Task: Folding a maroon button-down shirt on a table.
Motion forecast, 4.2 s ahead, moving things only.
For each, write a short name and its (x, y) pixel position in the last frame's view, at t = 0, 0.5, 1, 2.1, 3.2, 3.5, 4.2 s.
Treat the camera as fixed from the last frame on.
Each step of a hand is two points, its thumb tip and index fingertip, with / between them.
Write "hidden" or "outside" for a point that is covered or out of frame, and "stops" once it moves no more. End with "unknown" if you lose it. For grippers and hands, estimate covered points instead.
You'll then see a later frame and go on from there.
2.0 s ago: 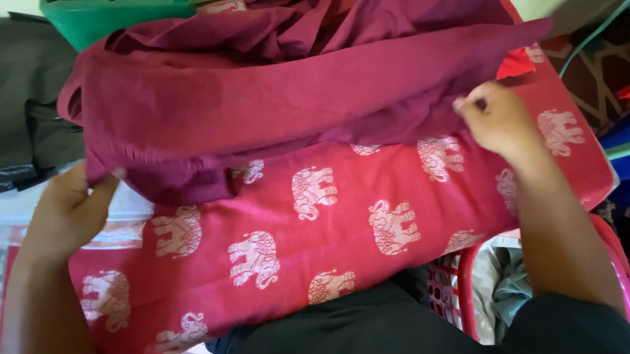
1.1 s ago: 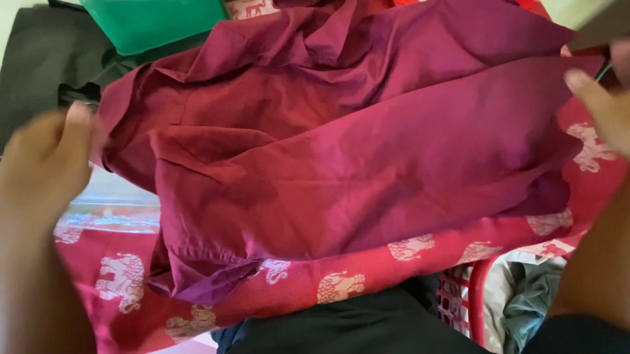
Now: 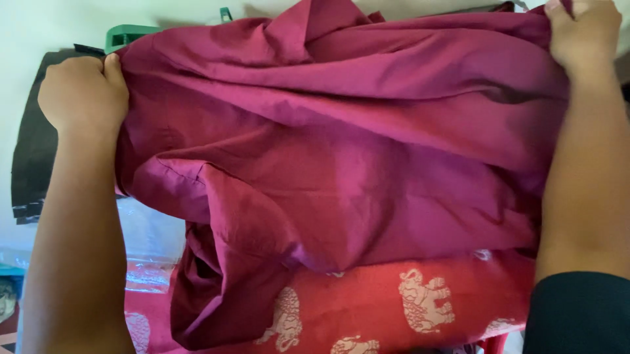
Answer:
maroon button-down shirt: (345, 157) (354, 164) (358, 148) (373, 161) (298, 171) (293, 173) (302, 168)
left hand: (104, 53)/(96, 84) (173, 315)/(195, 246) (218, 240)/(210, 240) (148, 202)/(133, 224) unknown
right hand: (560, 4)/(563, 9) (564, 108)/(573, 112) (375, 312)/(356, 263) (452, 225)/(463, 206) (545, 138)/(555, 134) (508, 76)/(514, 76) outside

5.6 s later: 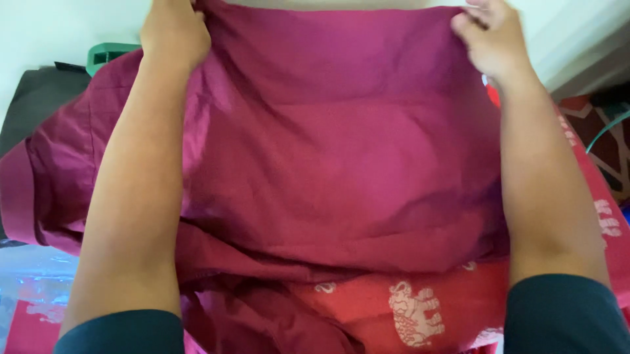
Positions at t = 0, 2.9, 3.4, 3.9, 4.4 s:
maroon button-down shirt: (315, 148) (301, 143) (310, 148) (294, 143) (281, 155)
left hand: (193, 17)/(192, 9) (49, 318)/(66, 332) (166, 321)/(139, 326) (41, 329)/(47, 321) (105, 321)/(59, 331)

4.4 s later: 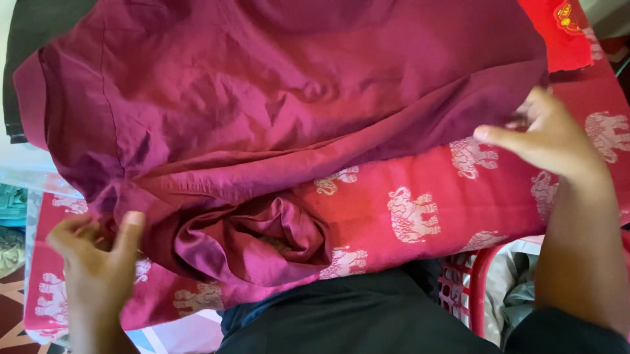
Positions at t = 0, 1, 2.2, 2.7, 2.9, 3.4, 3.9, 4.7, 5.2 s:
maroon button-down shirt: (290, 84) (298, 115) (325, 126) (309, 136) (292, 133) (332, 106) (323, 105) (292, 106) (296, 115)
left hand: (129, 219)/(88, 224) (134, 335)/(135, 326) (101, 44)/(94, 56) unknown
right hand: (486, 137)/(489, 110) (524, 195)/(520, 191) unknown

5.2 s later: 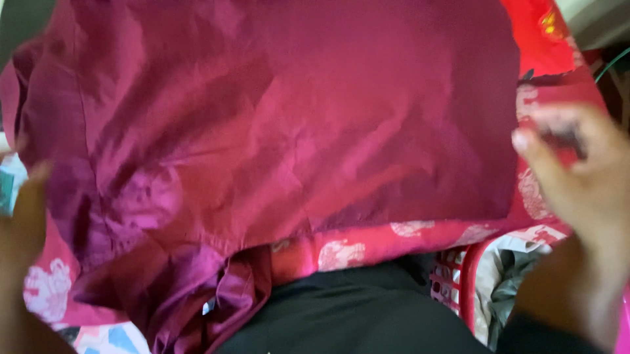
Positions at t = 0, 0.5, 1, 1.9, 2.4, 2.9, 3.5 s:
left hand: (43, 186)/(44, 174) (260, 156)/(253, 111) (164, 123)/(123, 90) (114, 55)/(97, 55) (124, 124)/(91, 87) (179, 169)/(157, 116) (177, 158)/(158, 111)
right hand: (525, 140)/(539, 117) (317, 167)/(319, 118) (454, 120)/(484, 89) (376, 59)/(396, 24) (391, 52)/(411, 17) (295, 210)/(281, 154) (448, 186)/(470, 144)

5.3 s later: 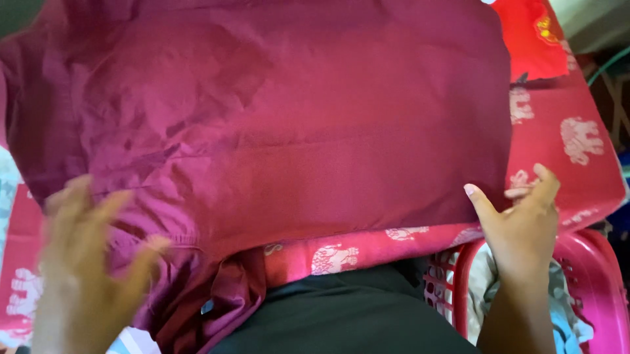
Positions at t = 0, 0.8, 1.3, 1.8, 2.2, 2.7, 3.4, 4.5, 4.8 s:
maroon button-down shirt: (276, 118) (293, 119) (294, 116) (293, 123) (286, 117) stops
left hand: (158, 244)/(130, 204) (63, 254)/(57, 268) (58, 247)/(59, 257) (71, 266)/(66, 277) (67, 255)/(48, 220) (193, 134)/(172, 79) (177, 95)/(131, 39) (153, 83)/(129, 43) (156, 77)/(126, 52)
right hand: (472, 190)/(533, 171) (501, 198)/(497, 191) (518, 184)/(510, 177) (524, 193)/(515, 182) (510, 221)/(512, 174) (361, 140)/(353, 95) (393, 79)/(418, 42) (394, 82)/(418, 45) (386, 72)/(417, 38)

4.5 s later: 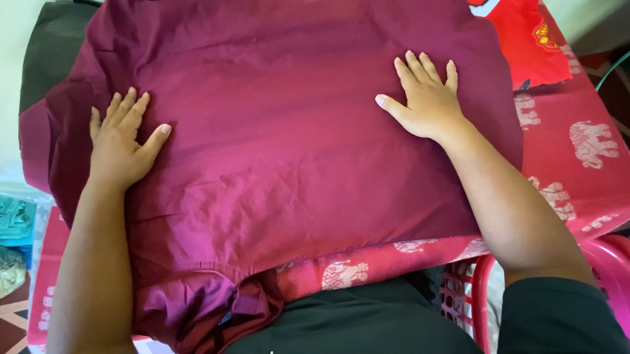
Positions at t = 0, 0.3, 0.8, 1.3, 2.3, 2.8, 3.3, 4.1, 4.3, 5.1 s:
maroon button-down shirt: (285, 133) (285, 133) (285, 133) (285, 133) (284, 154) (283, 157) (248, 160) (267, 150) stops
left hand: (167, 128)/(146, 97) (169, 122)/(144, 104) (218, 70)/(196, 40) (213, 65)/(194, 45) (61, 96)/(50, 98) (41, 92)/(33, 113) (22, 132)/(15, 125) (111, 92)/(70, 75) (109, 89)/(77, 74) (223, 103)/(208, 79)
right hand: (382, 97)/(400, 61) (374, 90)/(399, 55) (300, 64)/(316, 25) (385, 34)/outside (385, 35)/outside (385, 33)/outside (388, 33)/outside (393, 35)/outside (393, 31)/outside (311, 116)/(322, 69)

